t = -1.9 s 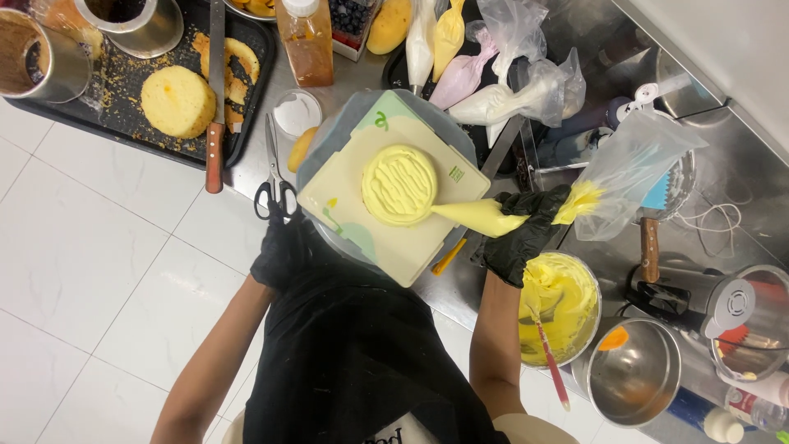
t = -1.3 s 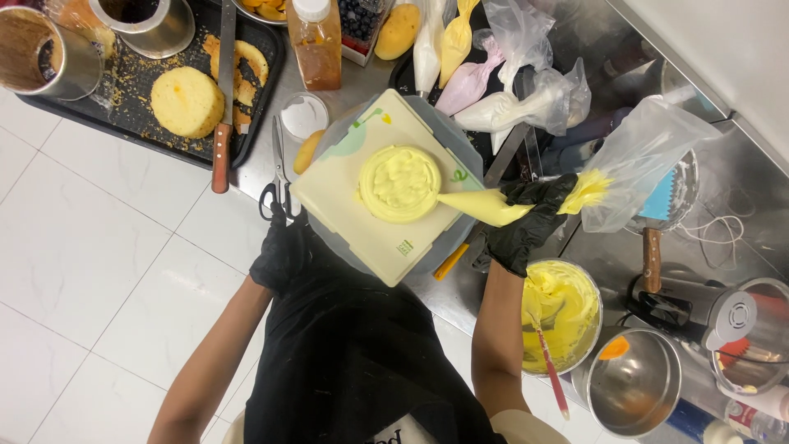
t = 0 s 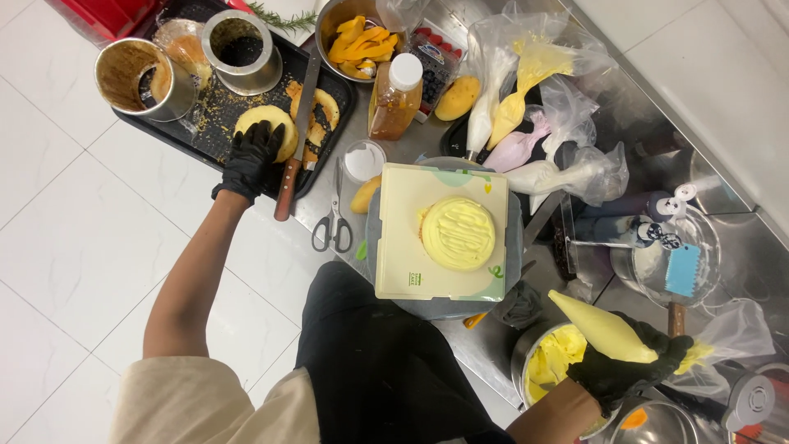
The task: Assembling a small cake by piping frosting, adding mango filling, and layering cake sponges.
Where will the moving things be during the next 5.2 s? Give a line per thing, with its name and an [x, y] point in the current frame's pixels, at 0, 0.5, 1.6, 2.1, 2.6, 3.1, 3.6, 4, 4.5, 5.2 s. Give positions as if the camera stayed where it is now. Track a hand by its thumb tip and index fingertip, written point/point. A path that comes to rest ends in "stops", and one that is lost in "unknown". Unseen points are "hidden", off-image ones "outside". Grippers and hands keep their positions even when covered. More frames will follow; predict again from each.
pale yellow frosting piping bag: hidden hidden [597, 344] [582, 362] [559, 347] [554, 344] [563, 345] [563, 340] stops
round sponge cake layer: [266, 133] [221, 102] [403, 191] [441, 237] [439, 231] [435, 231] [442, 227] [434, 225] [441, 226] [442, 229]
turntable with grey top: [444, 238] [444, 238] [444, 238] [444, 238] [437, 238] [433, 238] [436, 235] [429, 231] stops
left hand: [277, 163]/[282, 125] [200, 93]/[188, 71] [400, 191]/[412, 152] [443, 231]/[472, 207] [450, 264]/[476, 222] [448, 259]/[475, 226] [454, 263]/[485, 221] [450, 258]/[470, 210] [454, 259]/[476, 209] [457, 254]/[477, 210]

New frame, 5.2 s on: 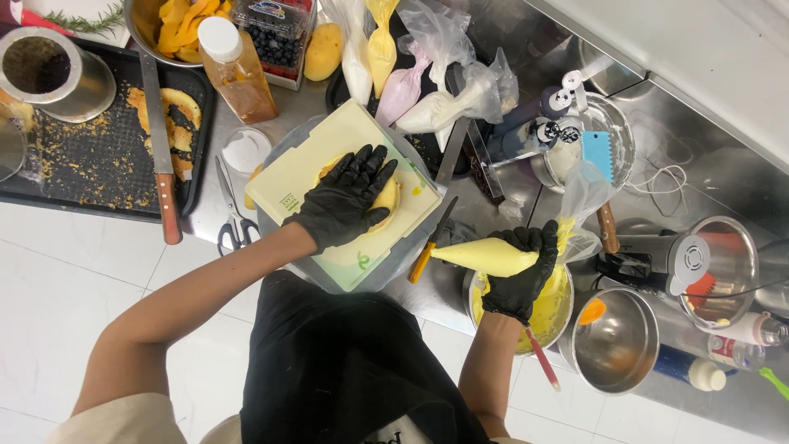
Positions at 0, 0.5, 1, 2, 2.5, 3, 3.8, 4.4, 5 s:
pale yellow frosting piping bag: [509, 257] [513, 257] [513, 259] [514, 252] [513, 254] [561, 196] [470, 120] [435, 121] [435, 121]
round sponge cake layer: [359, 194] [360, 191] [365, 192] [369, 200] [369, 203] [367, 212] stops
long serrated knife with wooden handle: [159, 141] [159, 141] [159, 141] [159, 141] [159, 141] [159, 141] [168, 137] [195, 173] [374, 209]
square cream cake board: [344, 195] [348, 194] [350, 195] [363, 203] [360, 206] [365, 214] stops
turntable with grey top: [348, 201] [350, 200] [349, 202] [361, 209] stops
left hand: [385, 214]/[390, 162] [391, 208]/[385, 153] [391, 218]/[397, 162] [341, 199]/[324, 149] [376, 226]/[369, 172] [331, 198]/[311, 138] [191, 219]/[174, 213] [292, 280]/[295, 260] [324, 289]/[327, 273]
right hand: [553, 228]/[538, 251] [559, 228]/[542, 251] [558, 231]/[542, 255] [560, 222]/[546, 246] [558, 226]/[546, 248] [590, 168]/[555, 180] [458, 125]/[475, 128] [418, 203]/[386, 201] [357, 229]/[325, 188]

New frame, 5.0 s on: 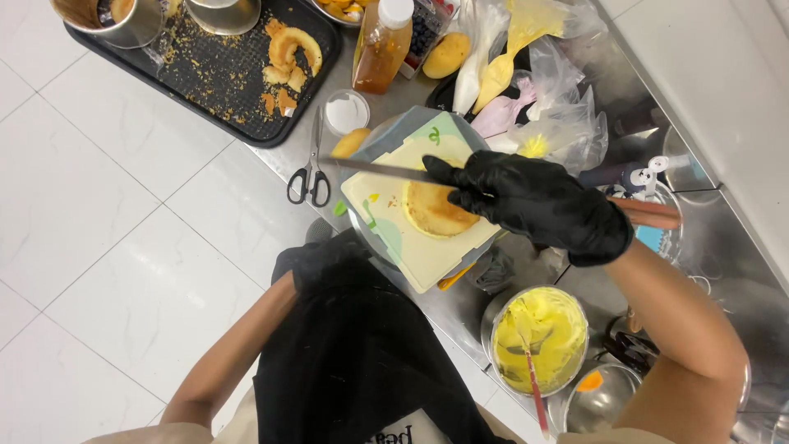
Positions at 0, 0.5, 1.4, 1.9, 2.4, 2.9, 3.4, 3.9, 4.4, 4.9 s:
round sponge cake layer: [441, 203] [439, 195] [450, 185] [458, 189] [456, 188] stops
long serrated knife with wooden handle: [475, 187] [515, 196] [519, 199] [527, 177] [518, 194] [515, 175] [505, 180] [514, 161] [528, 162] [526, 176]
square cream cake board: [429, 203] [428, 200] [434, 187] [443, 190] [438, 191] [435, 186] stops
small cake with yellow frosting: [438, 207] [435, 199] [444, 190] [453, 193] [449, 192] [446, 188] [446, 187] [443, 189] stops
left hand: [350, 254]/[355, 242] [344, 213]/[366, 221] [347, 202]/[368, 188] [392, 227]/[390, 201] [395, 233]/[394, 213] [400, 240]/[402, 234] [404, 244]/[407, 245] [392, 230]/[395, 215] [381, 209]/[375, 190] [381, 217]/[378, 191]
right hand: [451, 199]/[432, 154] [443, 201]/[466, 204] [453, 220]/[451, 216] [471, 207]/[488, 207] [478, 183]/[494, 192] [455, 176]/[479, 183] [456, 175]/[475, 183] [460, 177]/[474, 177] [464, 201]/[475, 198] [471, 172]/[491, 181]

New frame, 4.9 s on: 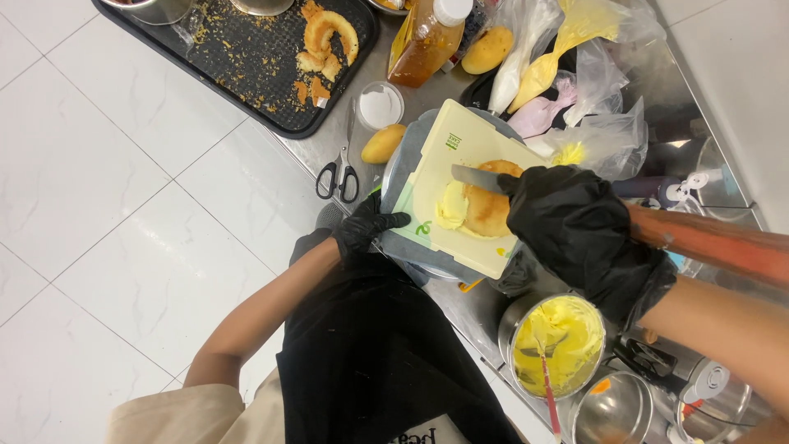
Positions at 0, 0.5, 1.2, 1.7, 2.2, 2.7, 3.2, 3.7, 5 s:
round sponge cake layer: [496, 199] [499, 195] [490, 207] [488, 205] [489, 210] [490, 210] [494, 205] [492, 207] [482, 211]
long serrated knife with wooden handle: [598, 212] [557, 243] [593, 227] [563, 239] [569, 207] [583, 208] [565, 224] [583, 237] [599, 230]
square cream cake board: [472, 190] [474, 193] [472, 209] [470, 205] [473, 207] [472, 206] [472, 202] [469, 203] [461, 206]
left hand: [408, 219]/[404, 189] [407, 214]/[402, 189] [410, 197]/[380, 163] [421, 251]/[402, 210] [425, 255]/[412, 233] [426, 254]/[410, 231] [417, 238]/[401, 199] [407, 217]/[382, 179] [408, 228]/[401, 205]
right hand: [527, 194]/[548, 207] [500, 229]/[523, 241] [510, 235]/[533, 242] [522, 220]/[541, 233] [508, 198]/[538, 212] [501, 203]/[517, 201] [492, 234]/[514, 235] [514, 245]/[530, 244] [497, 254]/[514, 250]

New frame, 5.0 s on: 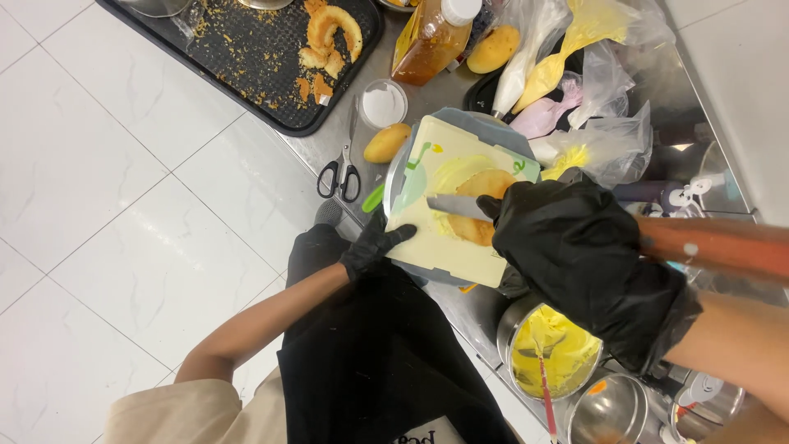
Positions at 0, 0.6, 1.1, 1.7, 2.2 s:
long serrated knife with wooden handle: [604, 231] [576, 225] [564, 218] [571, 214] [593, 208]
left hand: [410, 222]/[403, 199] [415, 239]/[409, 213] [424, 250]/[426, 242] [418, 233]/[418, 218] [404, 186]/[400, 172]
right hand: [499, 252]/[516, 249] [493, 212]/[517, 222] [488, 209]/[508, 219] [488, 209]/[507, 217] [504, 203]/[525, 210]

